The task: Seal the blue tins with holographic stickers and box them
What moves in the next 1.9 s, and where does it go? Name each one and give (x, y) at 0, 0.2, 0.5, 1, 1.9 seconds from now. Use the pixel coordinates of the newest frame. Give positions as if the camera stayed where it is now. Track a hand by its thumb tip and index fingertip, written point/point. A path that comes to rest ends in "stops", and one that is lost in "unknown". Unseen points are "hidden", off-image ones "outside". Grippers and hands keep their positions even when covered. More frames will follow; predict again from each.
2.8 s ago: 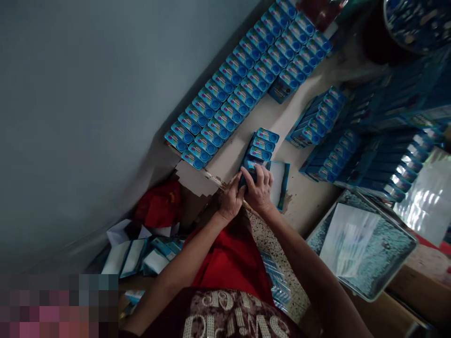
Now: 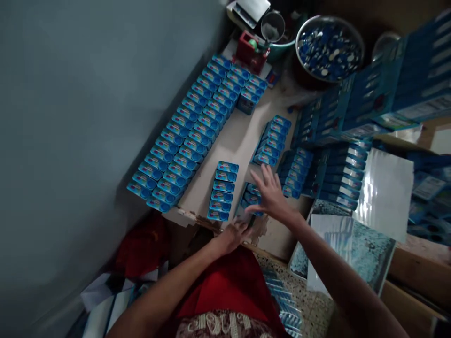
bunch of blue tins: (252, 94) (252, 94) (250, 95) (252, 224) (244, 218)
left hand: (242, 238)/(251, 235) (234, 254)/(243, 251) (224, 265)/(236, 260) (223, 247)/(226, 248) (240, 228)/(236, 213)
right hand: (247, 195)/(252, 167) (252, 109)/(265, 69) (241, 99)/(254, 66) (244, 258)/(261, 220) (236, 228)/(244, 208)

